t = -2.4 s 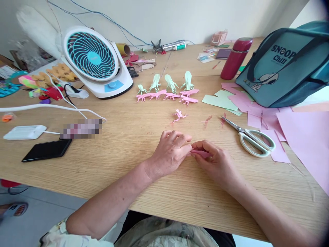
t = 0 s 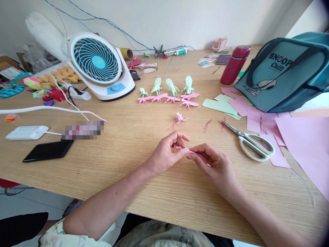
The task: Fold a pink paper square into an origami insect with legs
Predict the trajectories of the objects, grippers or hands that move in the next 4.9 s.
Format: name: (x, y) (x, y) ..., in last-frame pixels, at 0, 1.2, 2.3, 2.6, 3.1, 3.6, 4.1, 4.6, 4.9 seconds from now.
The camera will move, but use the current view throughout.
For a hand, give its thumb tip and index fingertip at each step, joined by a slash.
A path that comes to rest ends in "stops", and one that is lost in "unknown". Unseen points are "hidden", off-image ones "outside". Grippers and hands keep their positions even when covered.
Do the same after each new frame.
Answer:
left hand: (191, 150)/(190, 143) (196, 148)/(191, 151) (187, 152)/(191, 153) (190, 152)/(192, 152) (190, 152)/(191, 153) (188, 152)/(192, 153) (189, 153)/(192, 154) (192, 154)/(194, 151) (197, 151)/(191, 151)
right hand: (191, 156)/(190, 156) (193, 151)/(195, 153) (198, 152)/(196, 152) (198, 153)/(193, 151) (197, 153)/(193, 153) (197, 155)/(193, 154) (197, 155)/(195, 155) (203, 148)/(204, 146) (193, 153)/(195, 155)

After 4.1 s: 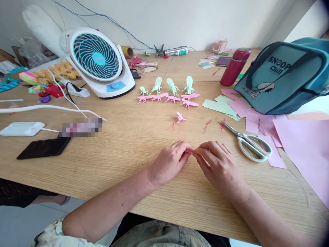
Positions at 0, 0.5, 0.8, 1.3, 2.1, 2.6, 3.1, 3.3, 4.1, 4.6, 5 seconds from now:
left hand: (189, 153)/(192, 154) (192, 154)/(193, 150) (197, 150)/(191, 151) (197, 151)/(191, 152) (194, 152)/(190, 155) (195, 151)/(191, 154) (199, 153)/(190, 154) (200, 153)/(191, 155) (198, 151)/(193, 151) (198, 152)/(192, 153) (199, 153)/(193, 153)
right hand: (197, 154)/(194, 155) (203, 148)/(204, 146) (193, 153)/(195, 155) (193, 151)/(194, 155) (194, 154)/(194, 157) (194, 153)/(194, 156) (195, 155)/(194, 158) (194, 155)/(194, 158) (195, 152)/(195, 153) stops

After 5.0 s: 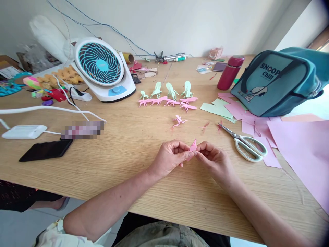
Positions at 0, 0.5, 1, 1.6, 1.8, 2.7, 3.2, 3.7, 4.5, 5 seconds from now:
pink folded origami paper: (192, 148) (189, 150) (191, 149) (191, 151) (191, 152) (195, 149) (189, 150) (188, 149) (187, 149) (187, 152)
right hand: (192, 153)/(194, 155) (190, 156)/(193, 157) (191, 156)/(193, 157) (194, 156)/(195, 162) (193, 157)/(195, 163) (197, 148)/(198, 155) (193, 152)/(196, 159) (192, 153)/(194, 160) (185, 162)/(190, 170) (189, 165)/(204, 173)

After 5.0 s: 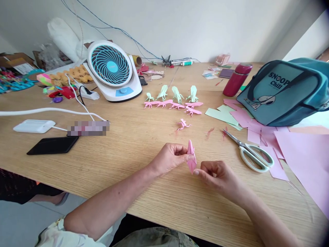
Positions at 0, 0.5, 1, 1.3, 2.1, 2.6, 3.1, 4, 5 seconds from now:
pink folded origami paper: (191, 156) (188, 173) (189, 175) (191, 173) (192, 169) (191, 169) (191, 169) (192, 168) (193, 167)
left hand: (198, 158)/(192, 161) (191, 172)/(186, 176) (194, 172)/(188, 171) (193, 174)/(190, 178) (185, 182)/(196, 174) (185, 182)/(194, 174) (183, 181)/(195, 173) (186, 184)/(195, 173) (190, 180)/(195, 173)
right hand: (193, 171)/(207, 180) (195, 163)/(198, 167) (197, 165)/(201, 171) (197, 164)/(202, 171) (197, 166)/(196, 168) (196, 168)/(197, 170) (197, 166)/(200, 169) (196, 165)/(199, 169) (207, 175)/(205, 182)

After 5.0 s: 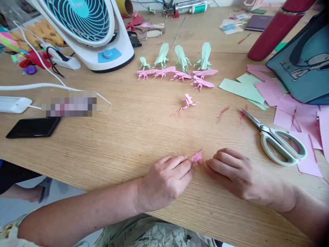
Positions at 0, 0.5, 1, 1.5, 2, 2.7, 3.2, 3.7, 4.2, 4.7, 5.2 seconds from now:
pink folded origami paper: (197, 158) (198, 157) (197, 157) (198, 158) (198, 158) (198, 158) (201, 160) (202, 167) (215, 176) (207, 170) (205, 166)
left hand: (192, 175)/(199, 165) (193, 172)/(203, 160) (192, 173)/(201, 162) (192, 174)/(202, 162) (190, 175)/(202, 162) (189, 175)/(205, 160) (199, 181)/(205, 161) (204, 178)/(202, 175) (215, 173)/(208, 168) (203, 163)/(211, 160) (199, 163)/(198, 159)
right hand: (216, 172)/(210, 176) (217, 174)/(211, 179) (225, 175)/(214, 179) (223, 177)/(210, 172) (217, 178)/(209, 173) (220, 183)/(211, 173) (219, 181)/(207, 167) (210, 184)/(200, 167) (221, 181)/(213, 164) (209, 178)/(210, 167) (218, 178)/(206, 171)

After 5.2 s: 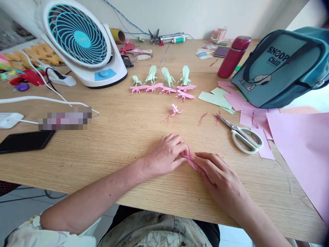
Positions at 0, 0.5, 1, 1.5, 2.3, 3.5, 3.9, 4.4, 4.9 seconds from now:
left hand: (187, 159)/(186, 156) (186, 159)/(184, 157) (188, 158)/(189, 160) (189, 159)/(190, 161) (189, 162)/(187, 164) (184, 185)/(192, 164) (181, 191)/(188, 165) (183, 180)/(188, 167) (184, 158)/(181, 159)
right hand: (201, 167)/(192, 163) (202, 173)/(188, 164) (204, 173)/(189, 163) (203, 172)/(189, 163) (203, 170)/(191, 165) (199, 170)/(187, 163) stops

